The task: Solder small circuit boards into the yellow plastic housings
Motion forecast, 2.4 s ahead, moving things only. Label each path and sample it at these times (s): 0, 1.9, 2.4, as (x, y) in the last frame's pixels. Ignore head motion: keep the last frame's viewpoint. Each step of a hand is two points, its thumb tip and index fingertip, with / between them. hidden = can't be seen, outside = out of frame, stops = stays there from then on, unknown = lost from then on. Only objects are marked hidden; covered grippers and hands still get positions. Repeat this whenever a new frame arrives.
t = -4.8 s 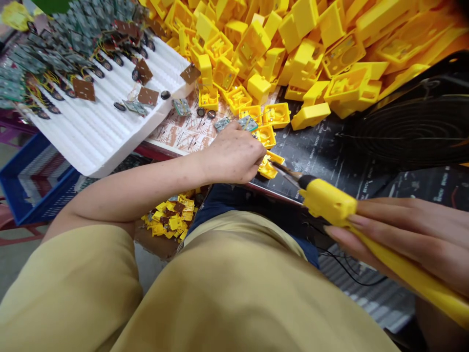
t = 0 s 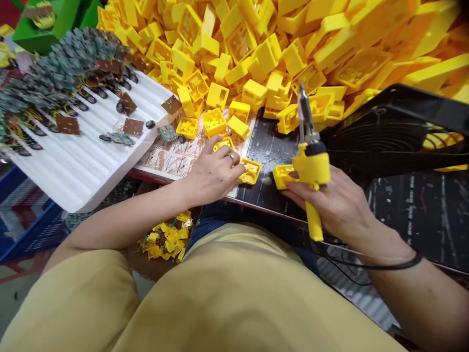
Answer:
yellow plastic housing: (250, 172) (246, 183) (250, 188)
yellow plastic housing: (224, 147) (238, 153) (256, 166)
left hand: (243, 174)/(239, 168) (233, 159)/(233, 159) (257, 204)/(262, 156)

